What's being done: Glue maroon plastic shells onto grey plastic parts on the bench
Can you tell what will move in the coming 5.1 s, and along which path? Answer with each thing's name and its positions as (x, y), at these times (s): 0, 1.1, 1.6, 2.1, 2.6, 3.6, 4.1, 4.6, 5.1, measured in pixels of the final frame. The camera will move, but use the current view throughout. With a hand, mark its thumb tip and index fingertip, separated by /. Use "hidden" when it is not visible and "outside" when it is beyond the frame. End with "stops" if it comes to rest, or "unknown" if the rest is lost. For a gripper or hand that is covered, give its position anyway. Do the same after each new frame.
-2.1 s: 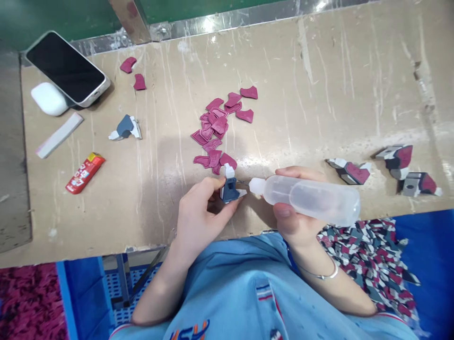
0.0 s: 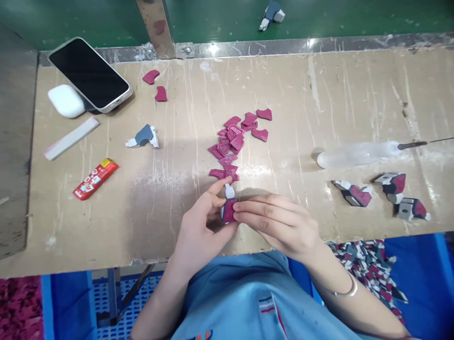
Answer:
grey plastic part: (228, 207) (241, 212) (255, 209) (256, 216) (265, 207) (258, 213) (256, 208) (263, 207) (266, 213)
maroon plastic shell: (230, 212) (238, 215) (253, 216) (253, 224) (263, 214) (261, 213) (261, 213) (262, 215) (266, 213)
left hand: (237, 218)/(226, 213) (261, 222)/(229, 216) (250, 221)/(251, 203) (255, 222)/(250, 206) (260, 223)/(251, 196) (256, 221)/(258, 204) (256, 216)/(251, 207) (272, 218)/(252, 202) (269, 218)/(254, 201)
right hand: (248, 221)/(228, 217) (244, 225)/(249, 225) (262, 233)/(274, 192) (247, 220)/(254, 211) (270, 207)/(262, 198) (262, 216)/(257, 207) (257, 215)/(248, 200) (264, 213)/(261, 187) (288, 206)/(260, 176)

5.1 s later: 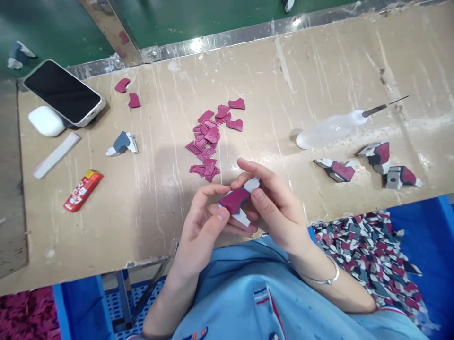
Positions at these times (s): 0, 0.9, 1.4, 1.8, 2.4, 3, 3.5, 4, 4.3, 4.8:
grey plastic part: (236, 200) (235, 207) (234, 207) (234, 203) (235, 200) (239, 198) (311, 179) (352, 178) (341, 171) (341, 166)
maroon plastic shell: (234, 200) (236, 214) (236, 213) (234, 212) (234, 204) (240, 204) (307, 188) (343, 188) (345, 180) (347, 170)
grey plastic part: (288, 4) (288, 4) (288, 4) (288, 4) (288, 4) (288, 4) (288, 4) outside outside (239, 211)
left hand: (234, 204)/(230, 191) (248, 216)/(218, 225) (254, 218)/(217, 231) (241, 216)/(226, 227) (241, 206)/(214, 225) (218, 208)/(224, 223) (192, 81)/(183, 95) unknown
right hand: (252, 190)/(229, 166) (237, 209)/(210, 197) (236, 212)/(206, 196) (237, 205)/(207, 193) (256, 188)/(206, 179) (248, 192)/(207, 184) (312, 176)/(291, 170) (355, 171)/(319, 164) (328, 175)/(320, 154) (391, 163)/(371, 150)

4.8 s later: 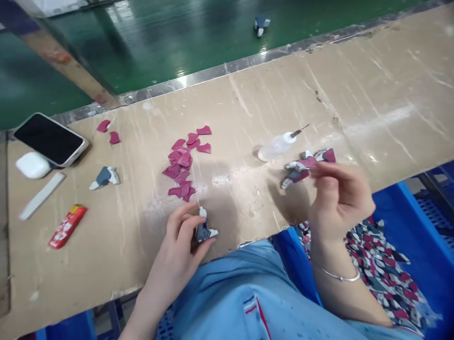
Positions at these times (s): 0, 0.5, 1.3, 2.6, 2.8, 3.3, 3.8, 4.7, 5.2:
translucent glue bottle: (276, 147) (263, 157) (251, 214) (253, 219) (253, 219) (261, 197) (244, 203) (263, 153) (267, 151)
grey plastic part: (204, 230) (200, 224) (197, 218) (196, 218) (197, 218) (197, 218) (191, 220) (182, 226) (167, 229)
left hand: (206, 231)/(203, 220) (202, 226)/(197, 220) (211, 224)/(202, 213) (208, 224)/(202, 217) (211, 225)/(202, 217) (209, 225)/(201, 217) (204, 223)/(198, 221) (198, 226)/(184, 225) (181, 223)/(164, 229)
right hand: (316, 172)/(305, 162) (268, 150)/(249, 165) (220, 231)/(220, 200) unknown

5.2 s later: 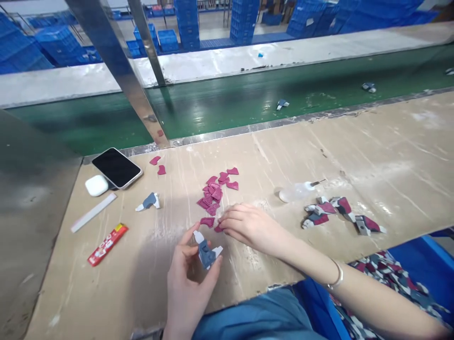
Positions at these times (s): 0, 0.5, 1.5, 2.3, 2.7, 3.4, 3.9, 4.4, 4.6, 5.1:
grey plastic part: (206, 254) (222, 248) (224, 246) (230, 253) (230, 252) (243, 251) (247, 259) (251, 260) (251, 268) (255, 264)
maroon plastic shell: (219, 228) (229, 243) (225, 248) (227, 256) (227, 254) (239, 258) (243, 256) (244, 251) (243, 256) (249, 253)
left hand: (215, 251)/(198, 255) (229, 252)/(216, 249) (234, 257)/(221, 252) (241, 262)/(219, 257) (239, 261)/(219, 256) (244, 260)/(230, 237) (242, 248)/(237, 250) (242, 268)/(242, 251) (236, 265)/(244, 256) (234, 262)/(247, 259)
right hand: (223, 227)/(218, 230) (234, 241)/(225, 243) (234, 257)/(221, 264) (236, 268)/(253, 258) (236, 266)/(248, 265) (236, 256)/(235, 249) (244, 274)/(237, 262) (241, 272)/(244, 260) (241, 278)/(241, 265) (250, 275)/(255, 263)

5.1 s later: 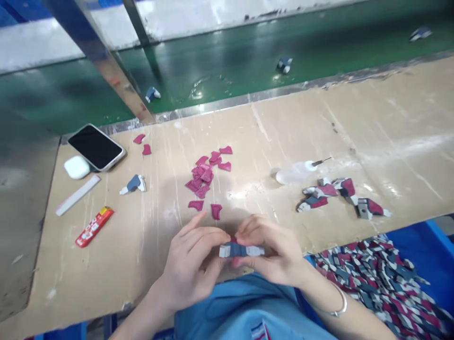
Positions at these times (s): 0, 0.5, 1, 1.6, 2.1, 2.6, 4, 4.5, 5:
translucent glue bottle: (295, 173) (295, 173) (295, 173) (295, 173) (295, 173) (300, 170) (265, 242) (264, 240) (265, 248)
grey plastic part: (239, 250) (298, 212) (303, 204) stops
grey plastic part: (284, 65) (284, 65) (284, 65) (260, 48) (229, 62) (183, 208) (216, 233) stops
left hand: (219, 247)/(232, 246) (267, 188)/(273, 172) (263, 90)/(262, 76) (245, 83)/(241, 64) (212, 80)/(204, 69) (185, 204)/(173, 206) (226, 243)/(219, 208) stops
right hand: (232, 263)/(239, 251) (293, 213)/(298, 203) (338, 209)/(341, 203) (329, 214)/(327, 207) (321, 205)/(315, 203) (319, 163)/(287, 165) (238, 251)/(242, 220) (239, 250)/(242, 221) (246, 260)/(244, 230)

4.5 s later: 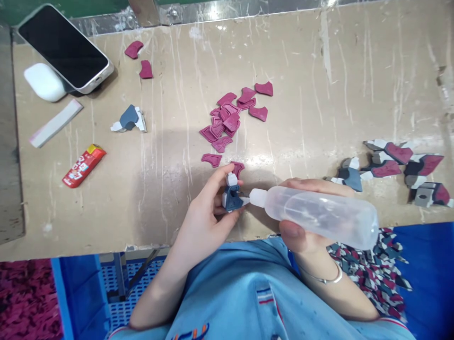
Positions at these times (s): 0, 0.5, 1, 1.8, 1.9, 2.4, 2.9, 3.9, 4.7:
translucent glue bottle: (319, 212) (331, 225) (334, 222) (348, 159) (344, 141) (366, 131) stops
grey plastic part: (233, 195) (233, 195) (233, 195) (235, 199) (231, 201) (228, 212) (214, 197) (234, 198) (245, 198)
maroon plastic shell: (238, 168) (238, 168) (238, 168) (238, 168) (238, 168) (238, 168) (245, 173) (237, 203) (238, 199)
left hand: (242, 208)/(236, 167) (240, 209)/(236, 168) (241, 208)/(235, 168) (248, 213)/(236, 170) (247, 216)/(229, 171) (242, 223)/(224, 187) (230, 205)/(211, 166) (240, 214)/(236, 170) (255, 208)/(237, 165)
right hand: (276, 220)/(285, 184) (290, 234)/(290, 196) (286, 228)/(283, 191) (354, 155)/(302, 163) (357, 129)/(311, 150) (241, 167)/(241, 156) (237, 176)/(232, 176) (246, 217)/(227, 215) (253, 215)/(281, 205)

